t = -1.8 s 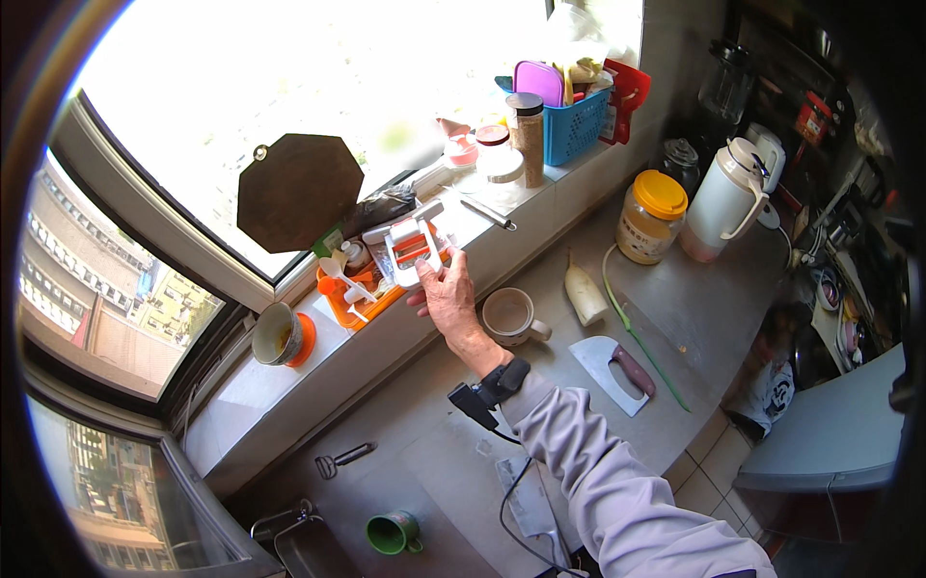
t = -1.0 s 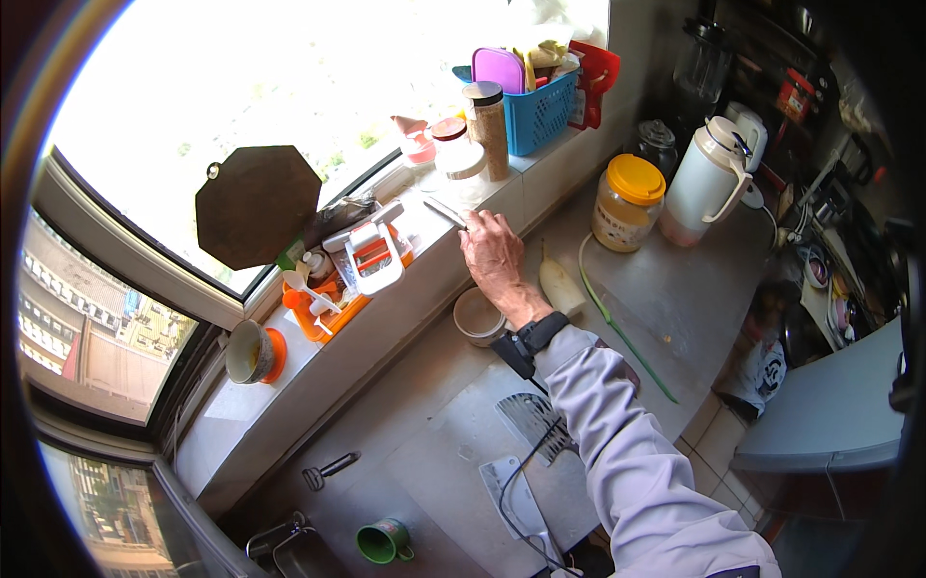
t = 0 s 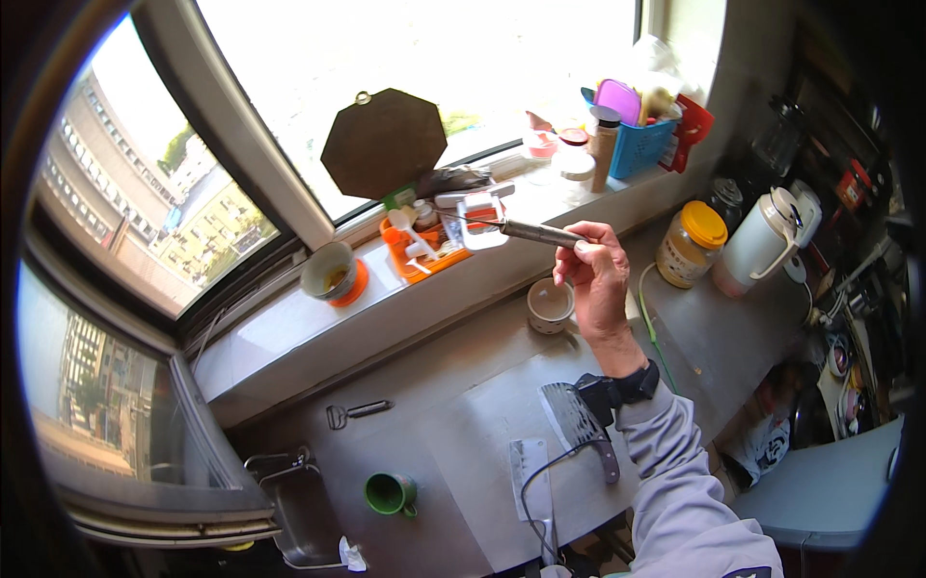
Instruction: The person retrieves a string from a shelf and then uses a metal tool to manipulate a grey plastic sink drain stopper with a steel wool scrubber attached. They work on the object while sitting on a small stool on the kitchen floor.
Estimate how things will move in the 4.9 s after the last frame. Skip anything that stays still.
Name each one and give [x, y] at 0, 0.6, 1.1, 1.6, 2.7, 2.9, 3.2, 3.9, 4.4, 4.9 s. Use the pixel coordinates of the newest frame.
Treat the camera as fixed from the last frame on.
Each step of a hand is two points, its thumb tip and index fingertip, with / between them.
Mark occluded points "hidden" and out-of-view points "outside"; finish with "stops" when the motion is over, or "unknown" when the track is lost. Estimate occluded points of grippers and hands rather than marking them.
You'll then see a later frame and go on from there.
steel-handled pointed knife tool: [532, 231] [493, 221] [453, 329] [434, 332] hidden outside outside outside outside outside
right hand: [584, 247]/[571, 232] [576, 235]/[572, 225] [468, 300]/[463, 274] [447, 306]/[446, 305] unknown

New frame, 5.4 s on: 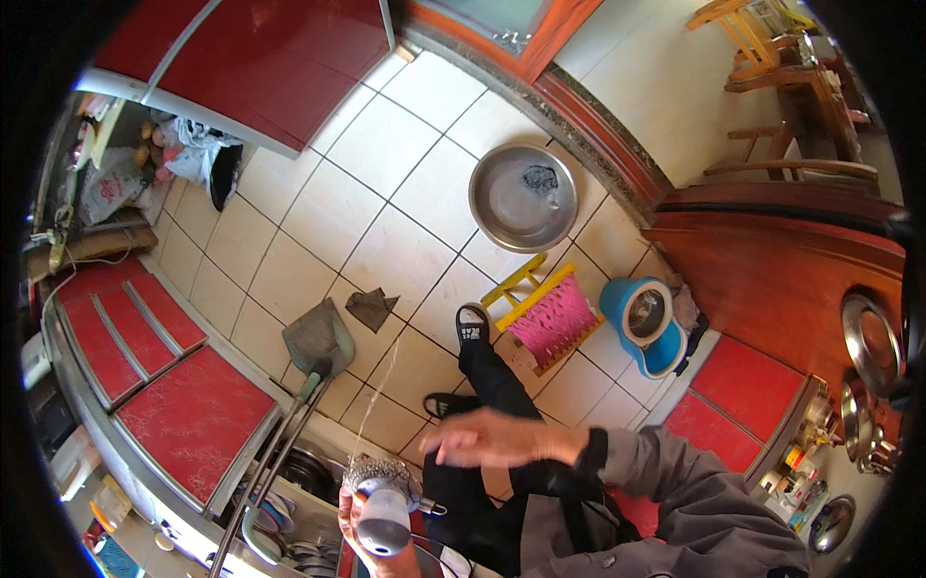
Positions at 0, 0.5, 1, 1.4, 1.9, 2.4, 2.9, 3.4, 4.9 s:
steel-handled pointed knife tool: [425, 506] [367, 446] [409, 475] [365, 418] [428, 348] [390, 376] [398, 401] [417, 435] [490, 387]
steel wool scrubber with grey plastic handle: [382, 506] [402, 485] [376, 475] [394, 450] [454, 374] [424, 395] [431, 408] [469, 425] [527, 407]
white string: [378, 393] [384, 376] [367, 395] [369, 363] [438, 325] [400, 345] [402, 365] [428, 430] [502, 355]
yellow folding stool with pink seat: [547, 316] [544, 315] [565, 369] [591, 398] [527, 414] [550, 413] [546, 401] [532, 399] [532, 399]
left hand: [348, 505]/[342, 479] [359, 467]/[376, 456] [342, 458]/[357, 455] [357, 428]/[372, 422] [441, 364]/[442, 363] [403, 389]/[396, 386] [416, 410]/[414, 404] [459, 429]/[447, 421] [528, 402]/[516, 386]
right hand: [453, 451]/[434, 434] [544, 313]/[533, 302] [568, 403]/[560, 398] [578, 424]/[578, 418] [518, 353]/[517, 348] [573, 372]/[572, 368] [597, 341]/[595, 337] [592, 294]/[589, 288] [536, 348]/[524, 343]

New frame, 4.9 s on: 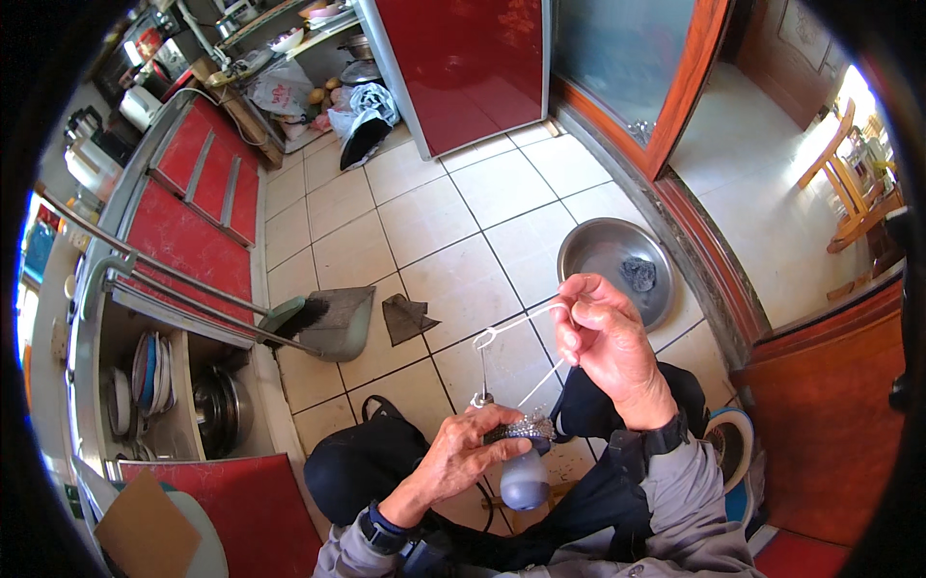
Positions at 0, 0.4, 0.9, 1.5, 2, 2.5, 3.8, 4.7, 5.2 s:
steel-handled pointed knife tool: [483, 393] [469, 391] [422, 388] [339, 383] [353, 379] [433, 379] [519, 420] [503, 424] [516, 348]
steel wool scrubber with grey plastic handle: [521, 460] [504, 456] [465, 445] [395, 407] [410, 419] [475, 444] [457, 427] [436, 427] [455, 404]
white string: [527, 318] [572, 344] [562, 335] [548, 325] [658, 266] hidden hidden [474, 381] [494, 375]
left hand: [527, 446]/[521, 421] [507, 443]/[505, 425] [458, 430]/[457, 416] [378, 396]/[379, 376] [390, 406]/[389, 384] [463, 432]/[466, 404] [447, 401]/[446, 376] [422, 389]/[426, 387] [416, 387]/[422, 365]
right hand: [583, 301]/[567, 289] [633, 274]/[628, 256] [662, 246]/[653, 230] [695, 245]/[692, 223] [668, 250]/[647, 234] [522, 347]/[502, 343] [488, 393]/[489, 411] [483, 428]/[468, 391] [505, 348]/[490, 339]

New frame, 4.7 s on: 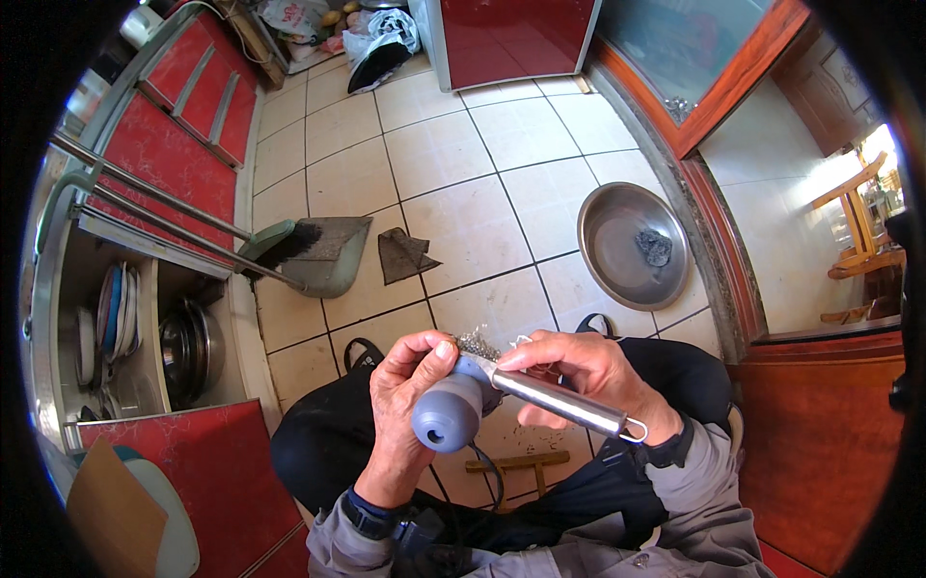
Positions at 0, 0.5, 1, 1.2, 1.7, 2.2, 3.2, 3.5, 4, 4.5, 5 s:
steel-handled pointed knife tool: [550, 399] [567, 307] [575, 287] [605, 290] [576, 330] [582, 321] [567, 373] [621, 360] [611, 384] [609, 389] [609, 391]
steel wool scrubber with grey plastic handle: [456, 393] [486, 368] [510, 354] [493, 351] [487, 348] [490, 345] [474, 366] [462, 372] stops
white string: [518, 342] [536, 336] hidden hidden hidden hidden [546, 318] [585, 313] [572, 331] stops
left hand: [444, 345]/[447, 341] [442, 342]/[446, 314] [475, 346]/[491, 298] [458, 347]/[471, 303] [448, 338]/[469, 302] [482, 363]/[471, 306] [456, 384]/[477, 319] [386, 363]/[479, 327] [363, 348]/[491, 330] [375, 348]/[488, 328] [382, 346]/[490, 331]
right hand: [524, 402]/[510, 355] [556, 305]/[534, 292] [566, 286]/[550, 273] [586, 294]/[576, 273] [545, 328]/[552, 293] [547, 320]/[551, 286] [520, 385]/[547, 327] [589, 367]/[597, 328] [544, 395]/[578, 346] [531, 405]/[553, 389] [529, 396]/[549, 362]

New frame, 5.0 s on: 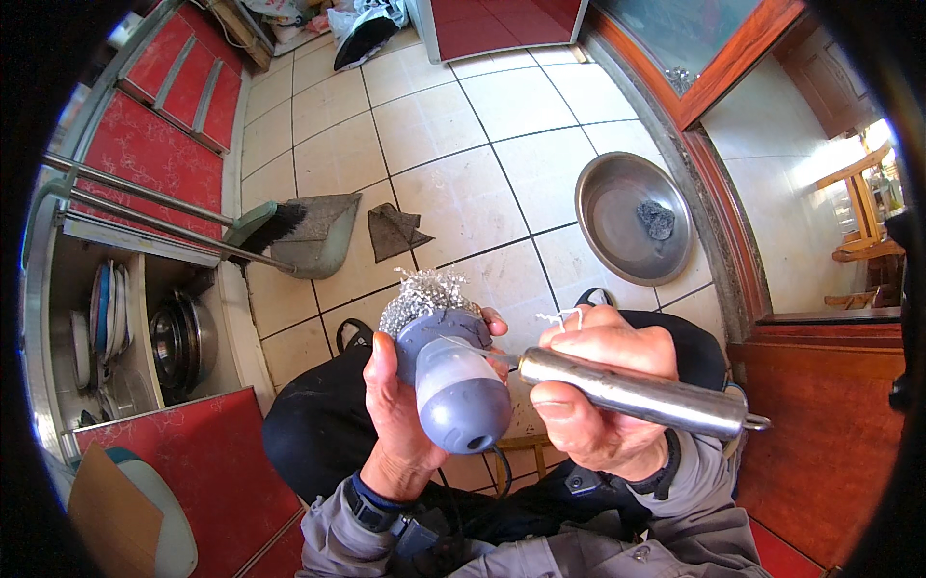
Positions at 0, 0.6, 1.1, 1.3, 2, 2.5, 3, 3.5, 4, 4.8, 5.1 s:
steel-handled pointed knife tool: [608, 387] [611, 392] [609, 384] [605, 402] [597, 396] [595, 367] [604, 334] [607, 314] [606, 298] [608, 321] [596, 334]
steel wool scrubber with grey plastic handle: [446, 361] [450, 360] [455, 352] [454, 346] [435, 337] [444, 327] [441, 329] [435, 331] [433, 333] [448, 356] [443, 356]
white string: [561, 318] [565, 318] [567, 312] [557, 323] [569, 328] [567, 314] [565, 297] [564, 284] [556, 279] [556, 284] [552, 290]
left hand: [355, 332]/[477, 312] [354, 331]/[470, 305] [364, 324]/[478, 311] [380, 334]/[472, 306] [409, 379]/[425, 283] [427, 357]/[425, 285] [452, 368]/[418, 286] [416, 354]/[434, 289] [403, 352]/[439, 293] [463, 396]/[429, 302] [459, 386]/[433, 303]
right hand: [514, 392]/[537, 352] [513, 396]/[548, 347] [514, 385]/[544, 346] [511, 398]/[540, 354] [561, 416]/[584, 370] [590, 391]/[602, 339] [606, 356]/[606, 313] [616, 322]/[609, 294] [622, 301]/[605, 282] [619, 336]/[611, 301] [609, 355]/[604, 313]

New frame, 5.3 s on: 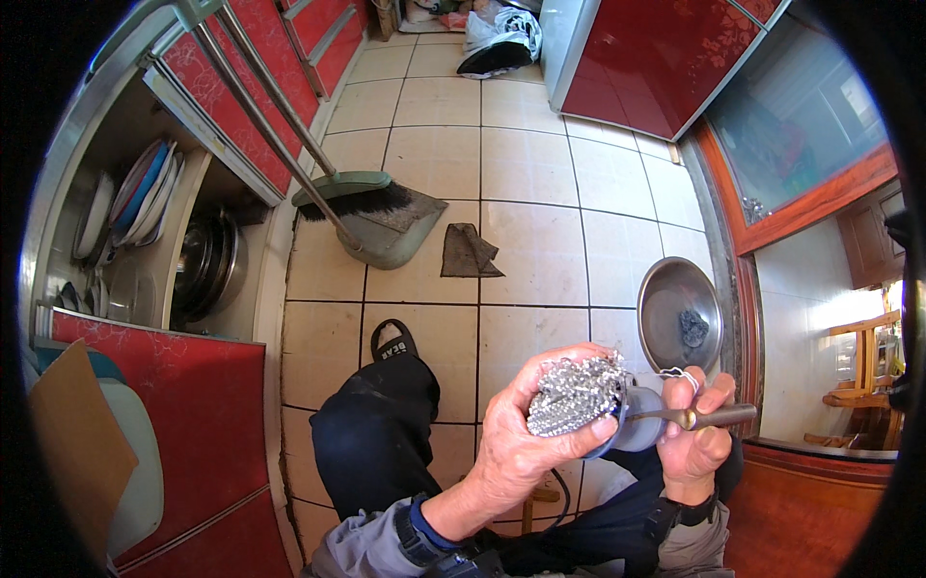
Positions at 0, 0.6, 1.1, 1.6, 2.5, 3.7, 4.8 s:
steel-handled pointed knife tool: [699, 418] [699, 419] [683, 440] [675, 445] [678, 447] [680, 466] [677, 474]
steel wool scrubber with grey plastic handle: [598, 405] [594, 402] [580, 389] [580, 387] [571, 383] [559, 389] [565, 391]
white string: [679, 376] [679, 377] [683, 384] [681, 392] [679, 393] [681, 398] [675, 404]
left hand: [616, 428]/[596, 357] [612, 424]/[590, 356] [578, 386]/[579, 346] [572, 376]/[578, 345] [543, 356]/[571, 353] [528, 350]/[575, 349] [536, 353]/[580, 356]
right hand: [707, 437]/[705, 404] [705, 436]/[705, 403] [656, 446]/[681, 437] [642, 445]/[668, 438] [643, 454]/[667, 425] [630, 464]/[672, 424] [631, 465]/[672, 431]

